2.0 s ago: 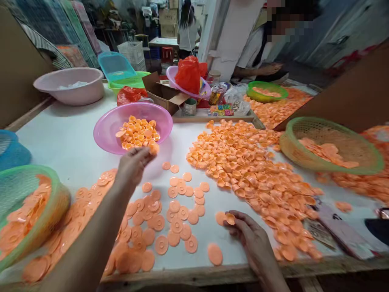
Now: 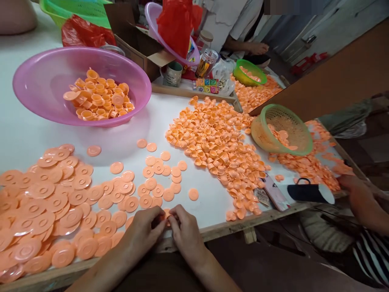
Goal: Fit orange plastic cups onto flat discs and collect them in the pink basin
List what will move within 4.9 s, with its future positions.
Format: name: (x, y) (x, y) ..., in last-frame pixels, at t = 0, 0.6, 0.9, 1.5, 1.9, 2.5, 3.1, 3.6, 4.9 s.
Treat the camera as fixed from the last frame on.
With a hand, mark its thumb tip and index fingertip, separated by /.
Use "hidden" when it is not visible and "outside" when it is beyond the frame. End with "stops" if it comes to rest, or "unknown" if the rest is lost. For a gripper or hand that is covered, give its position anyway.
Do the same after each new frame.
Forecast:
orange plastic cup: (167, 215) (166, 214) (170, 220) (169, 231) (166, 221) hidden hidden hidden hidden
flat orange disc: (167, 214) (166, 211) (168, 217) (169, 224) (166, 217) hidden hidden hidden hidden
orange plastic cup: hidden hidden hidden hidden hidden (198, 161) (172, 196) (168, 204) (164, 197)
left hand: (164, 219)/(161, 226) (167, 214)/(160, 225) (166, 224)/(163, 218) (167, 235)/(173, 221) (166, 224)/(170, 212) (79, 83)/(52, 71) (156, 207)/(159, 194) (151, 199)/(156, 193) (146, 199)/(147, 206)
right hand: (171, 217)/(167, 221) (171, 213)/(172, 217) (174, 217)/(170, 219) (176, 229)/(170, 220) (171, 223)/(166, 218) (201, 160)/(195, 158) (184, 193)/(176, 191) (171, 198)/(170, 201) (166, 192)/(166, 198)

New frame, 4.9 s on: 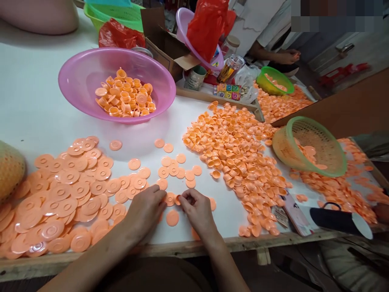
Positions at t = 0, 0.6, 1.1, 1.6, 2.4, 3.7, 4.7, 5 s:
orange plastic cup: (178, 200) (174, 201) (173, 199) (173, 198) (177, 216) hidden hidden hidden
flat orange disc: (170, 199) (170, 203) (172, 201) (172, 203) (177, 210) hidden hidden hidden
orange plastic cup: hidden hidden hidden hidden hidden (183, 205) (177, 198) (178, 196)
left hand: (160, 199)/(161, 206) (166, 200)/(169, 209) (171, 200)/(170, 205) (167, 202)/(169, 204) (174, 215)/(182, 210) (162, 196)/(165, 197) (172, 198)/(179, 193) (176, 195)/(173, 203)
right hand: (180, 195)/(181, 201) (178, 199)/(180, 206) (178, 199)/(178, 208) (173, 209)/(178, 196) (179, 217)/(176, 209) (186, 202)/(182, 203) (182, 195)/(182, 200) (183, 196)/(183, 201)

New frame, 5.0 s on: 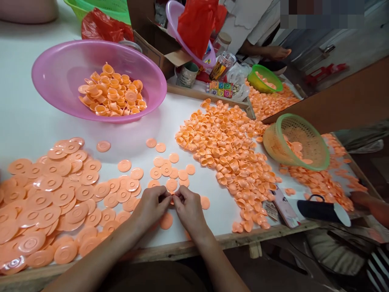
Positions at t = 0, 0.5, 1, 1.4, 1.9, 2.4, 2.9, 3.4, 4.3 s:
orange plastic cup: (172, 197) (171, 199) (172, 212) (117, 130) hidden hidden hidden hidden hidden
flat orange disc: (171, 200) (170, 196) (171, 208) (116, 126) hidden hidden hidden hidden hidden
orange plastic cup: hidden hidden hidden hidden (203, 171) (180, 187) (169, 183) (171, 179) hidden
left hand: (170, 196)/(167, 204) (172, 199)/(169, 189) (175, 216)/(175, 200) (124, 130)/(115, 121) (165, 172)/(174, 171) (164, 189)/(167, 182) (164, 184)/(168, 185) (168, 180)/(167, 186) (168, 180)/(172, 180)
right hand: (177, 196)/(177, 202) (178, 198)/(173, 202) (179, 211)/(172, 202) (198, 170)/(195, 164) (204, 166)/(199, 164) (188, 183)/(185, 185) (175, 179)/(174, 182) (173, 179)/(172, 185) (218, 160)/(214, 156)

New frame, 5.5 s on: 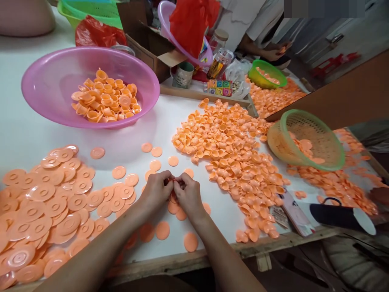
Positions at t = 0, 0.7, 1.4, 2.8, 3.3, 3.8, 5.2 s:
orange plastic cup: hidden (211, 171) (201, 182) (165, 187) (167, 198) (170, 215) (157, 215)
flat orange disc: hidden hidden (167, 185) (164, 189) (164, 194) (169, 210) (157, 208)
left hand: (171, 182)/(175, 185) (142, 167)/(143, 168) (164, 188)/(166, 187) (164, 184)/(161, 190) (163, 206)/(167, 192) (169, 221)/(166, 206) (154, 217)/(158, 201)
right hand: (174, 181)/(174, 185) (212, 164)/(213, 169) (203, 175)/(198, 172) (170, 182)/(168, 186) (172, 195)/(172, 198) (179, 212)/(173, 208) (166, 213)/(160, 210)

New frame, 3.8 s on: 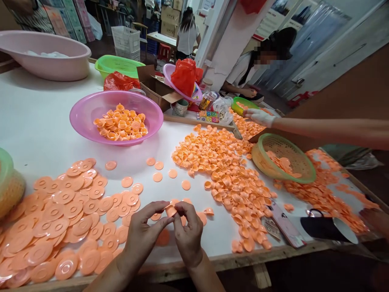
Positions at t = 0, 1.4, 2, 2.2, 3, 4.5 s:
orange plastic cup: (171, 212) (162, 209) (134, 165) hidden hidden hidden
flat orange disc: (171, 208) (162, 204) (134, 161) hidden hidden hidden
orange plastic cup: (208, 212) (208, 212) (210, 211) (210, 211) (161, 206) hidden
left hand: (171, 216)/(169, 205) (159, 211)/(162, 200) (138, 164)/(139, 165) (125, 129)/(121, 124) (157, 207)/(155, 207) (125, 131)/(121, 129)
right hand: (179, 211)/(174, 206) (169, 208)/(165, 203) (205, 204)/(202, 195) (215, 212)/(210, 205) (164, 203)/(165, 206) (188, 170)/(190, 169)

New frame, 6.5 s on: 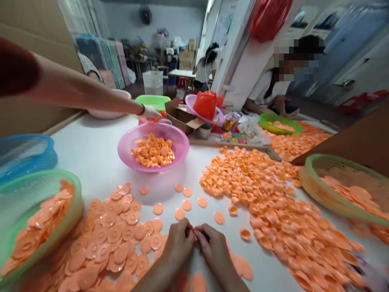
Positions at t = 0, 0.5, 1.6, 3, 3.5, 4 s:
orange plastic cup: (193, 231) (162, 175) hidden hidden hidden hidden
flat orange disc: (192, 234) (163, 178) hidden hidden hidden hidden
orange plastic cup: (245, 234) (246, 238) (193, 244) hidden hidden hidden
left hand: (191, 230)/(195, 235) (163, 164)/(161, 160) (188, 244)/(190, 241) unknown
right hand: (197, 228)/(194, 235) (248, 235)/(246, 230) (199, 241)/(198, 246) unknown

